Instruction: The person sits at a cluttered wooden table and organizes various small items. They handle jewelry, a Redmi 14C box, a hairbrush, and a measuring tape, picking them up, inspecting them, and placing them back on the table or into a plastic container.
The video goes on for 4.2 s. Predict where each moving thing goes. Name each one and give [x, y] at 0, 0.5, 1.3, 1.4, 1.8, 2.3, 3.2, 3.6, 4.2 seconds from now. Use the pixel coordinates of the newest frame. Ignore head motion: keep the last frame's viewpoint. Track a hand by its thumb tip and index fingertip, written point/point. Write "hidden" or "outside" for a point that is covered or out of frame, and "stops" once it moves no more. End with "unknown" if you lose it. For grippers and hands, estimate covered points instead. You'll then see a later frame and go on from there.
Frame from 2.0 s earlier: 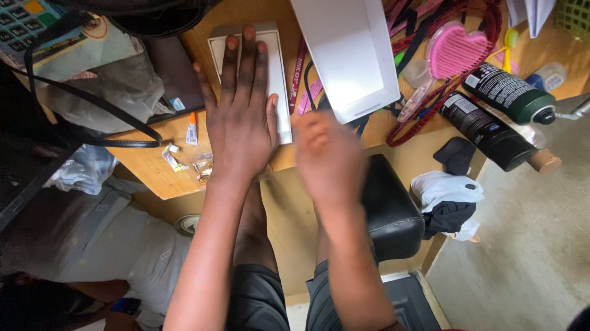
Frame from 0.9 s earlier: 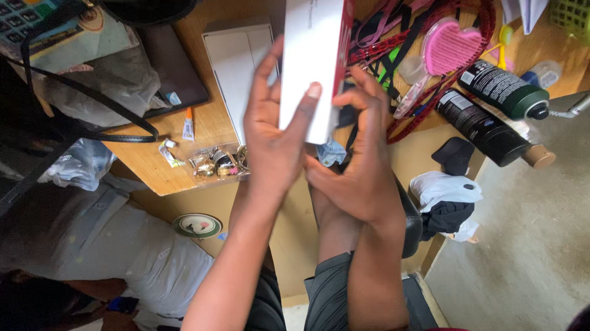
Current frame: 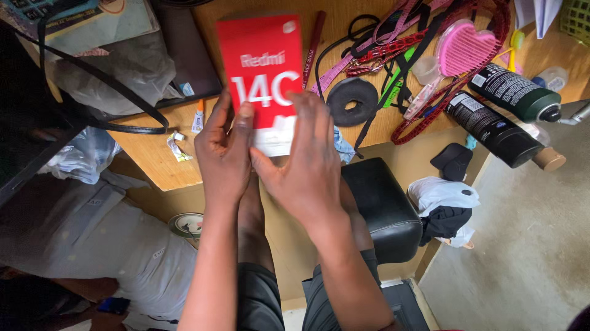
red Redmi 14C box lid: [265, 85] [269, 80] [269, 68] [269, 69] [272, 64] [277, 67] [274, 66] [283, 70] [336, 28]
white phone box base: [278, 52] [278, 52] [278, 52] [278, 52] [278, 52] [278, 52] [278, 52] [278, 52] outside
left hand: [247, 109]/[236, 86] [258, 107]/[239, 80] [264, 126]/[239, 84] [259, 130]/[236, 89] [265, 98]/[250, 62] [253, 106]/[232, 57] [254, 93]/[238, 65] [274, 93]/[254, 64] [332, 61]/[321, 35]
right hand: [254, 151]/[295, 93] [279, 135]/[298, 85] [287, 131]/[305, 93] [289, 127]/[305, 91] [283, 104]/[309, 63] [285, 110]/[311, 75] [282, 103]/[302, 68] [294, 105]/[307, 69] [448, 88]/[444, 69]

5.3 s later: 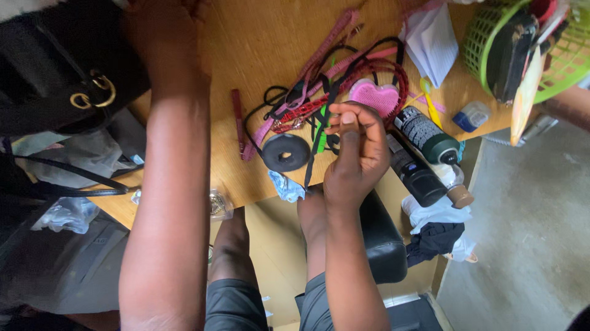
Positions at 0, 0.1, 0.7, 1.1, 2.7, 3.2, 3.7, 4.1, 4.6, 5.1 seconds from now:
clear plastic jewelry container: [218, 204] [218, 204] [218, 204] [204, 195] hidden hidden hidden hidden hidden hidden
crumpled white and green tube: [136, 197] [136, 197] [136, 197] [136, 197] [136, 197] [136, 197] [136, 197] [136, 197] [136, 197] [154, 205]
left hand: outside outside [181, 232]/[181, 220] [178, 209]/[168, 201] [193, 47]/[173, 59] unknown
right hand: [350, 115]/[343, 109] [346, 117]/[339, 110] [276, 156]/[261, 153] [241, 187]/[243, 178] unknown

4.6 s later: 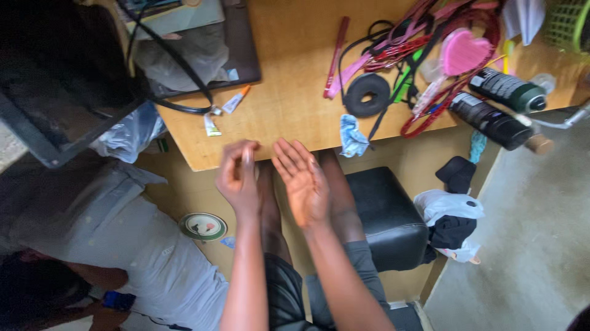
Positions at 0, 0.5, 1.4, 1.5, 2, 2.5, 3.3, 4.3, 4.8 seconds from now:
crumpled white and green tube: [211, 121] [220, 134] [294, 110] [314, 93] [359, 36] [400, 44] stops
small glue tube with orange cap: [236, 100] [236, 100] [279, 112] [294, 99] [338, 34] [342, 43] [342, 43] [342, 43] [318, 28]
pink heart-shaped hairbrush: [466, 52] [466, 52] [466, 52] [466, 52] [466, 52] [466, 52] [466, 52] [429, 49] [393, 51]
green tail comb: [406, 78] [406, 78] [406, 78] [406, 78] [406, 78] [406, 78] [406, 78] [406, 78] [375, 45]
red patterned strap with metal clips: [424, 46] [424, 46] [424, 46] [424, 46] [424, 46] [424, 46] [424, 46] [424, 46] [358, 37]
black foam hair donut: [367, 95] [367, 95] [367, 95] [367, 95] [367, 95] [367, 95] [367, 95] [367, 95] [336, 82]
black fabric strap: [401, 83] [401, 83] [401, 83] [401, 83] [401, 83] [401, 83] [401, 83] [401, 83] [378, 39]
dark red cosmetic pencil: [336, 57] [336, 57] [336, 57] [336, 57] [336, 57] [336, 57] [336, 57] [336, 57] [311, 33]
left hand: [251, 151]/[252, 149] [226, 132]/[218, 126] [286, 110]/[278, 109] [301, 98]/[295, 99] [339, 41]/[337, 24] [373, 92]/[380, 68] [321, 146]/[346, 124] [355, 117]/[325, 52] [342, 100]/[309, 42]
right hand: [313, 161]/[293, 142] [306, 206]/[295, 201] [298, 206]/[289, 202] [300, 205]/[291, 201] [306, 192]/[297, 191] [421, 180]/[398, 153] [412, 171]/[388, 135] [397, 44]/[443, 28] [361, 53]/[397, 33]

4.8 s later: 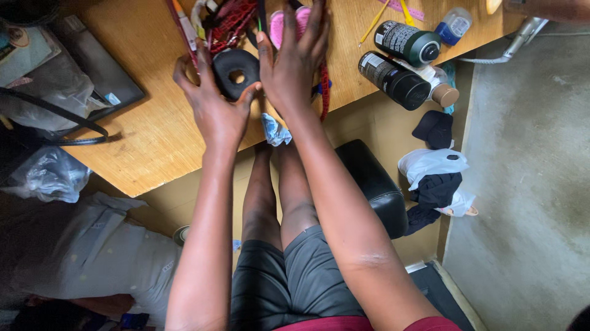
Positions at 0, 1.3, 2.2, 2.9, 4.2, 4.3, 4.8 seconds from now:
crumpled white and green tube: [201, 14] [201, 14] hidden hidden [220, 138] [219, 136] [208, 107]
small glue tube with orange cap: [186, 25] [156, 28] hidden hidden hidden hidden hidden
crumpled light blue cloth: [276, 130] [283, 124] [296, 38] [301, 26] [313, 114] [315, 115] [289, 79]
pink heart-shaped hairbrush: [289, 25] [269, 33] [264, 34] [265, 13] [278, 89] [278, 89] [249, 55]
green tail comb: [261, 26] [245, 72] [243, 77] [272, 92] [256, 128] stops
red patterned strap with metal clips: [235, 23] [207, 25] [215, 17] [228, 39] [250, 59] [251, 61] [213, 99]
black foam hair donut: [236, 74] [215, 76] [226, 69] [252, 94] [252, 169] [252, 169] [243, 138]
pink measuring tape: [264, 24] [264, 24] hidden hidden [226, 47] [222, 53] [199, 50]
black fabric strap: [258, 18] [242, 43] [233, 12] [239, 20] [237, 68] [236, 70] [223, 68]
dark red cosmetic pencil: [182, 32] [157, 58] stops
small translucent plastic cap: [325, 37] [325, 37] [255, 71] [268, 55] [271, 131] [271, 131] [256, 97]
left hand: [261, 89]/[194, 40] [280, 131]/[280, 131] [250, 45]/[187, 6] [252, 50]/[222, 10] [250, 133]/[229, 91] [248, 136]/[227, 95] [235, 102]/[205, 65]
right hand: [260, 36]/[289, 3] [303, 127]/[303, 108] [290, 48]/[299, 32] [284, 33]/[275, 39] [295, 119]/[289, 102] [295, 121]/[289, 105] [273, 86]/[265, 74]

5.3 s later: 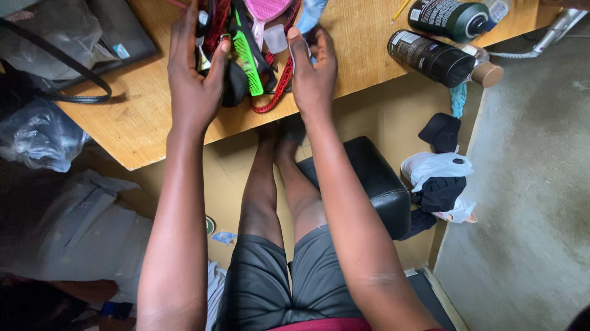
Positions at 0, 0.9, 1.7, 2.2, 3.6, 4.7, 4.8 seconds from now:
crumpled white and green tube: [208, 69] [182, 61] stops
pink heart-shaped hairbrush: [269, 7] outside stops
green tail comb: [247, 63] [245, 59] [225, 182] [229, 119] [174, 175] [156, 184] [214, 191]
red patterned strap with metal clips: [221, 28] [219, 20] [219, 20] [219, 20] [345, 60] [197, 203] [236, 210]
black foam hair donut: [232, 85] [215, 86] stops
pink measuring tape: [209, 4] [183, 2] stops
black fabric strap: [251, 41] outside stops
left hand: [226, 46]/[196, 5] [202, 107]/[193, 94] [186, 139]/[191, 127] [187, 146]/[199, 119] [194, 145]/[217, 169] [233, 199]/[244, 209] [268, 234]/[260, 201]
right hand: [292, 36]/[298, 25] [244, 77]/[254, 88] [253, 204]/[257, 207] [256, 175]/[257, 183] [372, 162]/[365, 125] [353, 221]/[361, 197] [351, 209]/[360, 190]

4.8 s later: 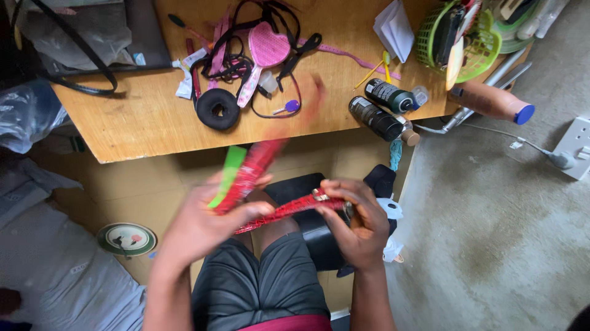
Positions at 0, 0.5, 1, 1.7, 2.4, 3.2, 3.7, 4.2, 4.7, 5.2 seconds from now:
pink heart-shaped hairbrush: [268, 44] [268, 44] [269, 44] [245, 82] [181, 137] [171, 131] [173, 137] [177, 147] [184, 148] [147, 133]
green tail comb: [229, 175] [214, 176] [168, 173] [185, 163] [168, 171] [160, 165] [161, 170] [166, 179] [167, 175] [156, 170]
red patterned strap with metal clips: [247, 188] [232, 165] [174, 149] [181, 141] [150, 148] [139, 141] [139, 148] [147, 159] [181, 180] [162, 169]
black cable: [277, 109] [277, 109] [277, 109] [277, 109] [277, 109] [243, 62] [285, 85] [339, 112] [211, 163] [166, 138]
black fabric strap: [291, 46] [291, 46] [291, 46] [291, 46] [291, 46] [283, 40] [312, 71] [352, 105] [257, 144] [437, 208]
left hand: [265, 211]/[260, 189] [247, 194]/[244, 202] [204, 157]/[209, 186] [211, 145]/[213, 126] [215, 157]/[218, 160] [208, 149]/[213, 159] [209, 156]/[214, 165] [216, 166]/[224, 161] [231, 188]/[245, 158] [200, 164]/[198, 165]
right hand: [320, 209]/[330, 193] [283, 136]/[291, 115] [249, 92]/[252, 95] [261, 149]/[252, 144] [251, 141]/[247, 143] [261, 87]/[263, 74] [314, 113]/[317, 106] [352, 151]/[359, 139] [259, 195]/[252, 179] [487, 291]/[482, 259]

